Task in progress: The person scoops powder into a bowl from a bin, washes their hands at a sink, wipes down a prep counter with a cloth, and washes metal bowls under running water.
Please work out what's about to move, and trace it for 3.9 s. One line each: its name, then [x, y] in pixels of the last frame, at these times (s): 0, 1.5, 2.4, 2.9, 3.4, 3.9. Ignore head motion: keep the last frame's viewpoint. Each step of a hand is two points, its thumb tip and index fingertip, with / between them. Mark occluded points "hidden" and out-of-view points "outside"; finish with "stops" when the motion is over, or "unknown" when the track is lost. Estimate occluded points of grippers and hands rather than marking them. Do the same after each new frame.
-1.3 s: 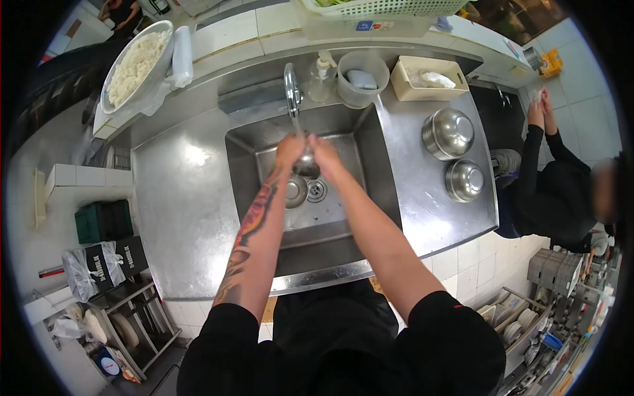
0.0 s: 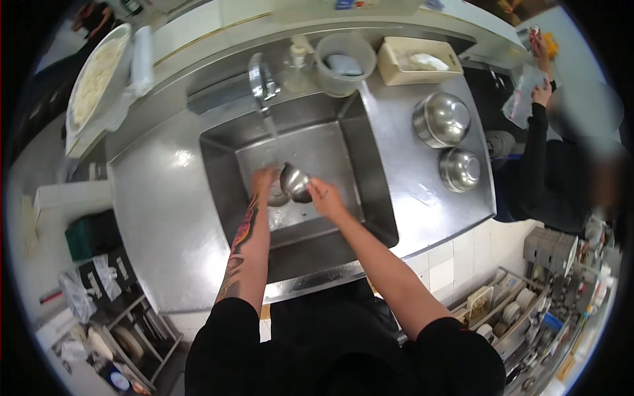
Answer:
wider steel bowl: [275, 192] [278, 166] [272, 165] [273, 162] [277, 166] [280, 167]
left hand: [273, 166]/[273, 168] [269, 184]/[253, 163] [266, 181]/[244, 163] [265, 182]/[244, 162] stops
right hand: [309, 184]/[309, 182] [284, 176]/[287, 182] [287, 174]/[289, 181] [281, 180]/[283, 192] [289, 175]/[290, 185] [292, 174]/[303, 164]

